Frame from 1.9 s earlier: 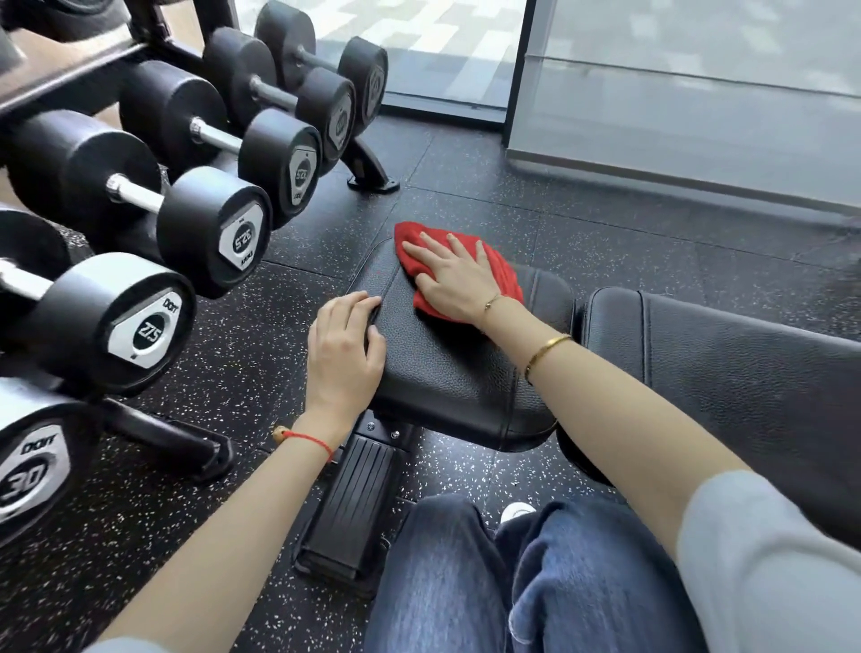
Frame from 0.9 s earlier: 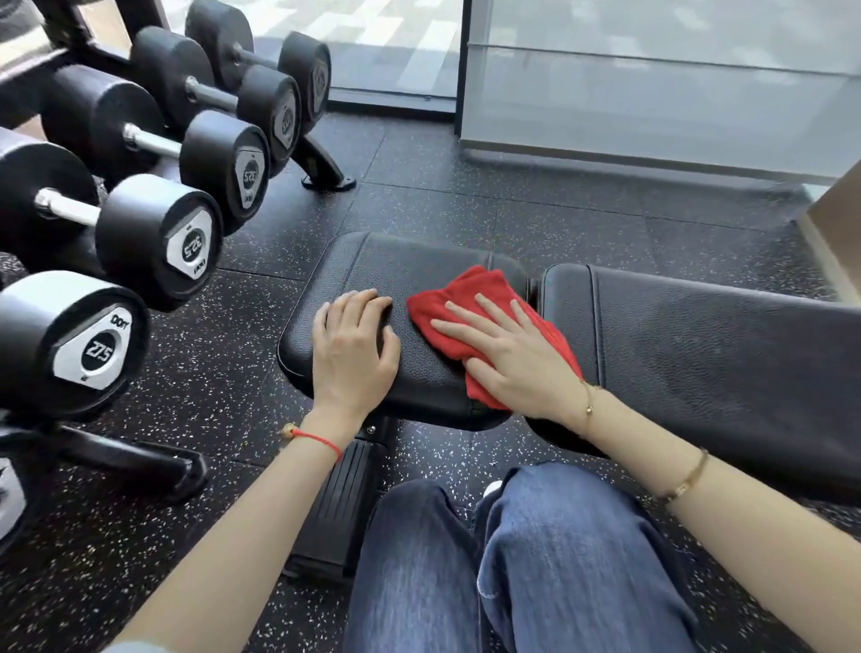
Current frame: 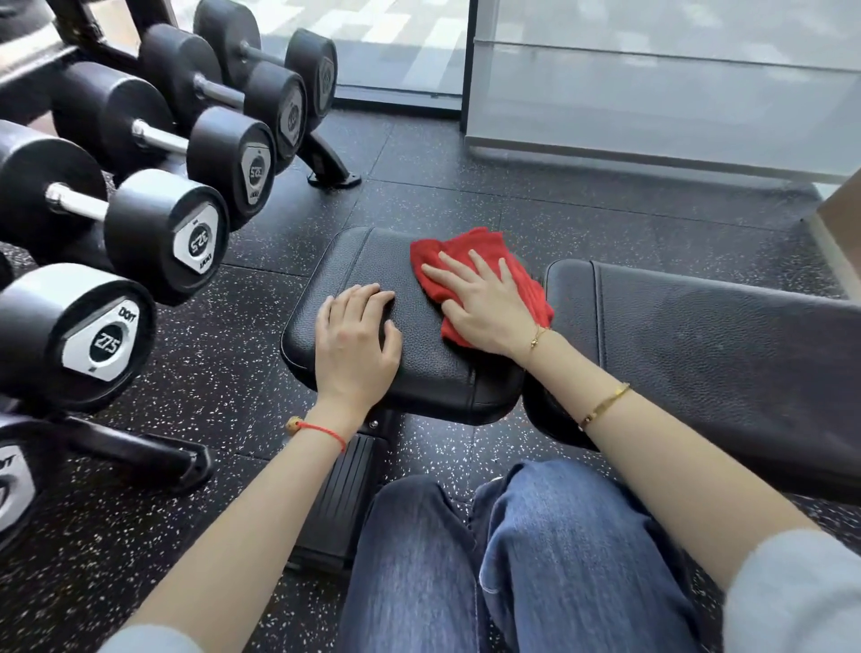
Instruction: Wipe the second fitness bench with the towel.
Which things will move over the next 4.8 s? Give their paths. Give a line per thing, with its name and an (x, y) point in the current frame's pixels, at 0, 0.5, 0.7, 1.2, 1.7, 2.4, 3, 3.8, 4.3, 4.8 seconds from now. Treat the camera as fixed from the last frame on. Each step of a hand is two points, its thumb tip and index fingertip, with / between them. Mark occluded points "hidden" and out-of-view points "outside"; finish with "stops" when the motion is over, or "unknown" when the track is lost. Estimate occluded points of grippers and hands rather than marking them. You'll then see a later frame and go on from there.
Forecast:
red towel: (479, 285) (572, 308) (533, 286) (490, 283) (477, 299) (603, 336) (616, 353) (682, 347) (689, 381) (704, 364)
left hand: (386, 325)/(384, 297) (385, 324)/(383, 297) (386, 324)/(384, 297) (386, 323)/(384, 297) (385, 324)/(383, 296) (454, 322)/(452, 296) (490, 334)/(489, 308) (490, 335)/(489, 309) (490, 333)/(492, 309) (576, 350)/(568, 325)
right hand: (444, 303)/(424, 265) (544, 323)/(530, 282) (488, 292)/(478, 254) (455, 298)/(436, 260) (441, 320)/(419, 278) (567, 359)/(547, 313) (571, 382)/(556, 330) (644, 352)/(639, 308) (648, 397)/(631, 343) (658, 373)/(640, 325)

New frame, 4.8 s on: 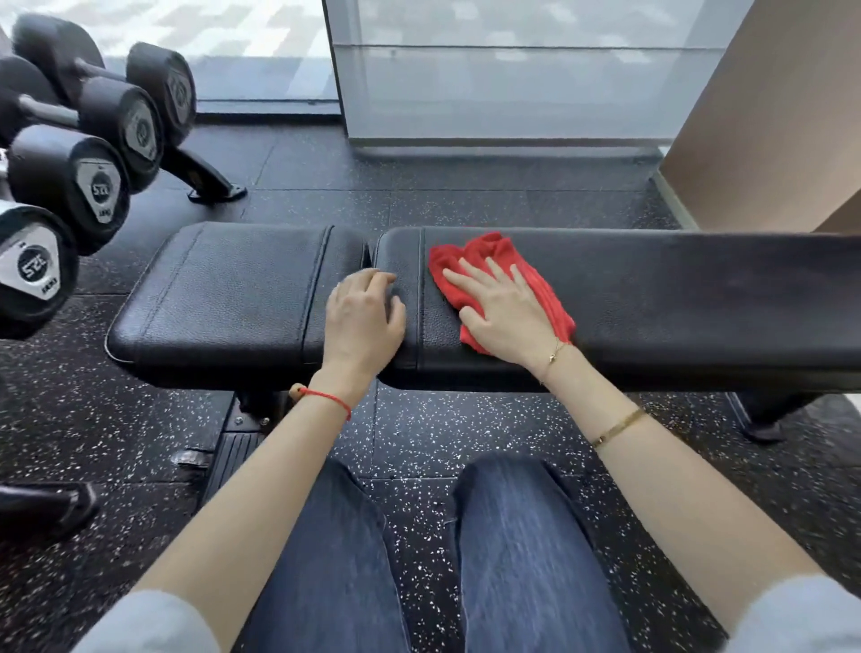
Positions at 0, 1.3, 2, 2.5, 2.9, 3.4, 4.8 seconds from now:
red towel: (500, 292) (567, 302) (596, 293) (646, 260) (639, 299) (649, 259) (692, 309)
left hand: (392, 299)/(388, 279) (446, 304)/(442, 283) stops
right hand: (465, 306)/(448, 268) (536, 326)/(511, 284) (562, 313)/(541, 273) (605, 260)/(598, 229) (603, 318)/(585, 276) (610, 259)/(601, 229) (654, 320)/(636, 279)

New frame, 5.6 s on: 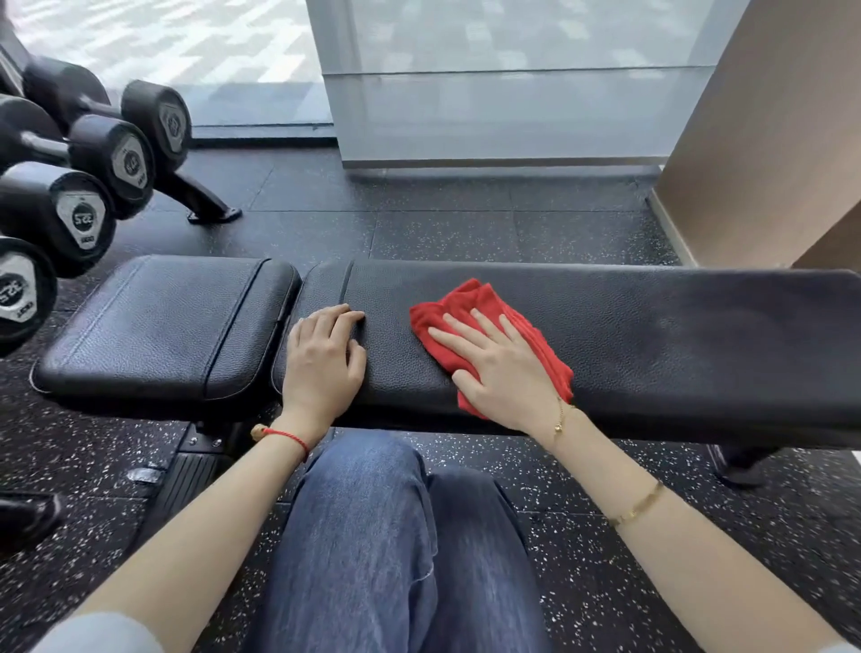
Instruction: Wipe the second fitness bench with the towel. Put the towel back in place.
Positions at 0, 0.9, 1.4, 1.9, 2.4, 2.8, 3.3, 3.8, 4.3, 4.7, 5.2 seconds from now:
red towel: (490, 346) (570, 341) (480, 303) (462, 320) (462, 324) (462, 326) (434, 268) hidden hidden hidden hidden
left hand: (353, 345)/(355, 321) (352, 345)/(354, 321) (353, 344)/(356, 321) (352, 343)/(356, 322) (351, 344)/(354, 319) (350, 342)/(353, 315) (310, 267)/(321, 256) unknown
right hand: (457, 371)/(433, 328) (534, 354)/(519, 312) (435, 316)/(427, 280) (455, 316)/(476, 276) (450, 318)/(488, 292) (447, 311)/(468, 295) (417, 248)/(445, 246) unknown

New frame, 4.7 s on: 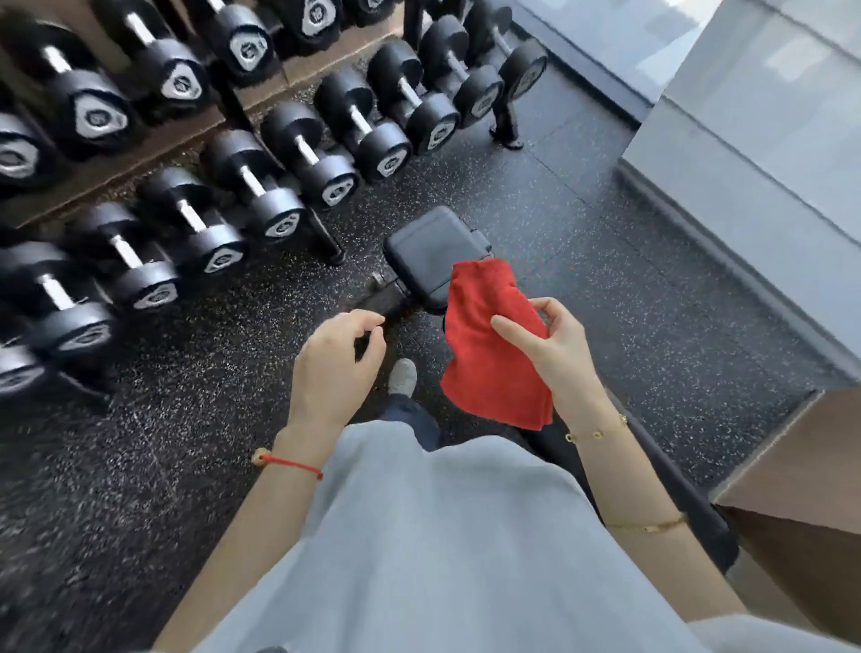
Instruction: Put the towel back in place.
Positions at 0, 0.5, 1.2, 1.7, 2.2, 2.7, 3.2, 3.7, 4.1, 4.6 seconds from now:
red towel: (494, 347) (320, 428) outside outside outside outside outside outside outside outside
left hand: (373, 333)/(381, 321) (186, 519)/(190, 499) outside outside outside outside outside outside outside outside
right hand: (491, 321)/(509, 315) (293, 412)/(312, 385) outside outside outside outside outside outside outside outside

